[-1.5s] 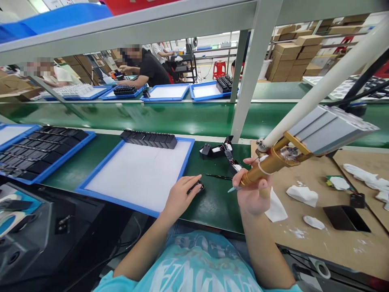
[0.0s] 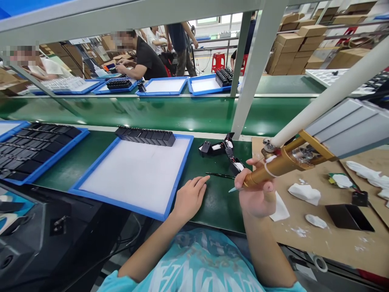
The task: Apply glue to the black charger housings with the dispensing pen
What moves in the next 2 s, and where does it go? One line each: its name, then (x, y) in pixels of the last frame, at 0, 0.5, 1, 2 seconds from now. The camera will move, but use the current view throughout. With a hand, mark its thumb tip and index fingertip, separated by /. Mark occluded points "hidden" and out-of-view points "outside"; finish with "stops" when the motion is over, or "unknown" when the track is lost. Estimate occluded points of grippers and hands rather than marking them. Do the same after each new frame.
black charger housing: hidden hidden (187, 182) (174, 140)
left hand: (204, 185)/(209, 177) (204, 189)/(206, 178) (183, 173)/(192, 166) (208, 154)/(208, 140)
right hand: (266, 181)/(263, 166) (267, 182)/(267, 163) stops

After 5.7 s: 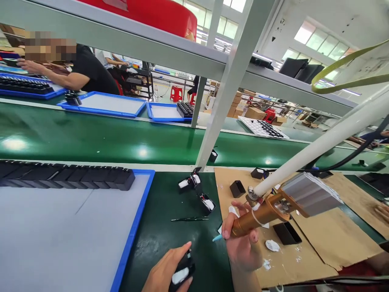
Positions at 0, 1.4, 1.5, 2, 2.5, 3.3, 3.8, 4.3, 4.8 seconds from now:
gold glue dispensing pen: (272, 208) (261, 203) (262, 203) (262, 202) (260, 201) (268, 202) (259, 211) (259, 211) (256, 208)
black charger housing: (182, 273) (184, 182) (184, 182) (186, 176) stops
black charger housing: (213, 156) (213, 156) (213, 156) (213, 156) (173, 150) outside outside (169, 287) (166, 277)
left hand: (188, 271)/(190, 246) (188, 190)/(183, 164) (185, 189)/(183, 164) (189, 170)/(178, 159) (181, 153)/(168, 138) (179, 279)/(173, 235) (174, 280)/(168, 253) (183, 266)/(175, 254) (182, 260)/(173, 248)
right hand: (254, 230)/(241, 209) (248, 227)/(240, 210) (249, 228)/(239, 211) (249, 227)/(241, 208) (249, 225)/(240, 207) (250, 230)/(246, 208) (235, 249)/(220, 223) (234, 243)/(219, 214) (233, 240)/(218, 215)

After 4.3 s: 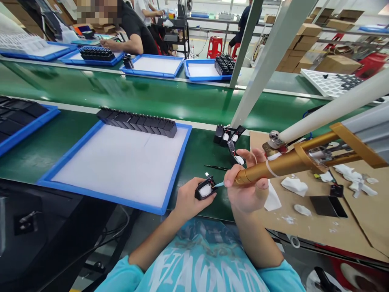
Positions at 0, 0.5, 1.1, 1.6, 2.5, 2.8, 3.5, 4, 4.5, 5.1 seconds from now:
gold glue dispensing pen: (305, 156) (302, 152) (299, 153) (302, 151) (319, 159) (318, 160) (318, 160) (315, 158) (315, 159) (311, 154)
black charger housing: (205, 189) (204, 185) (211, 185) (204, 184) (209, 190) (208, 190) (210, 188) (211, 186) (193, 175) (181, 125)
left hand: (213, 193)/(207, 184) (212, 190)/(205, 180) (219, 189)/(217, 176) (209, 189)/(206, 177) (209, 192)/(217, 185) (210, 192)/(215, 188) (209, 193)/(215, 185) (202, 173)/(205, 164) (189, 176)/(188, 156) (182, 130)/(183, 124)
right hand: (264, 178)/(253, 156) (264, 175)/(252, 156) (257, 177)/(243, 161) (275, 178)/(257, 155) (289, 183)/(275, 163) (290, 184)/(275, 164) (288, 185)/(279, 164) (287, 183)/(281, 162) (287, 183)/(280, 162) (282, 180)/(274, 161)

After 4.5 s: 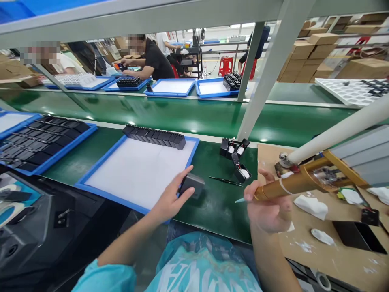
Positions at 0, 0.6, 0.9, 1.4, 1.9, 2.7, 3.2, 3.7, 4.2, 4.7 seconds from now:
gold glue dispensing pen: (313, 176) (310, 171) (307, 173) (310, 173) (307, 171) (292, 171) (292, 171) (286, 172) (288, 172) (298, 170)
black charger housing: (225, 145) (225, 145) (225, 145) (213, 156) (204, 203) (207, 204) (205, 205) (212, 203) (213, 203) (205, 199)
black charger housing: (193, 186) (188, 139) stops
left hand: (192, 187)/(192, 167) (190, 143)/(191, 137) (211, 149)/(210, 129) (216, 168)/(222, 145) (206, 214)/(212, 190) (214, 208)/(211, 196) (211, 208)/(208, 197) (218, 207)/(216, 196) (220, 206)/(217, 194) (210, 199)/(210, 182)
right hand: (286, 200)/(278, 177) (282, 197)/(274, 176) (280, 199)/(273, 178) (281, 199)/(274, 178) (275, 195)/(265, 172) (256, 194)/(246, 168) (260, 196)/(246, 170) (253, 196)/(242, 169) (255, 199)/(241, 172) (272, 192)/(256, 174)

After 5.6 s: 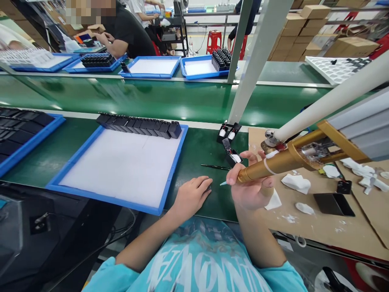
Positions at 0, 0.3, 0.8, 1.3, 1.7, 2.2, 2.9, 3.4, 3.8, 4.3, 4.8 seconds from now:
gold glue dispensing pen: (301, 153) (302, 150) (306, 153) (306, 154) (306, 153) (306, 157) (282, 163) (299, 151) (306, 152) (301, 148) (305, 150)
black charger housing: (207, 187) (201, 188) (199, 186) (201, 184) (203, 182) (202, 184) (155, 163) (94, 127) (96, 131) stops
black charger housing: (222, 132) (222, 132) (222, 132) (222, 132) (222, 132) (222, 132) (222, 132) (222, 132) (222, 132) (210, 133) (191, 190)
left hand: (208, 189)/(213, 182) (196, 172)/(204, 173) (196, 168)/(206, 173) (206, 185)/(208, 177) (205, 182)/(208, 176) (205, 182)/(209, 172) (159, 168)/(149, 147) (106, 129)/(97, 128) (176, 126)/(171, 110) (213, 144)/(213, 123) (182, 197)/(203, 175)
right hand: (270, 176)/(258, 158) (272, 175)/(262, 157) (271, 175)/(261, 161) (273, 176)/(263, 158) (273, 176)/(262, 159) (276, 176)/(261, 155) (278, 176)/(266, 152) (273, 175)/(261, 155) (271, 178)/(258, 160) (270, 176)/(260, 157) (271, 178)/(261, 156)

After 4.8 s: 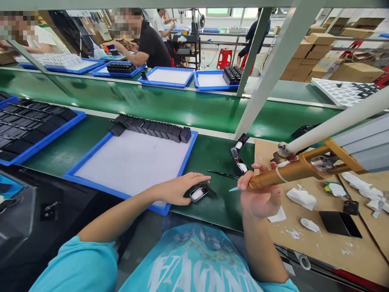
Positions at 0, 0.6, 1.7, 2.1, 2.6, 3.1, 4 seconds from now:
gold glue dispensing pen: (313, 163) (310, 163) (298, 167) (292, 164) (289, 165) (288, 162) (302, 164)
black charger housing: (198, 193) (206, 194) (203, 196) (202, 195) (208, 194) (209, 190) (202, 186)
left hand: (188, 200)/(211, 180) (214, 197)/(211, 174) (209, 201)/(205, 192) (209, 198)/(204, 190) (216, 196)/(212, 187) (216, 195)/(212, 182) (203, 188)/(209, 181)
right hand: (280, 187)/(271, 166) (280, 187)/(273, 166) (258, 187)/(243, 172) (258, 187)/(246, 159) (251, 187)/(233, 173) (253, 186)/(242, 159) (274, 184)/(259, 165)

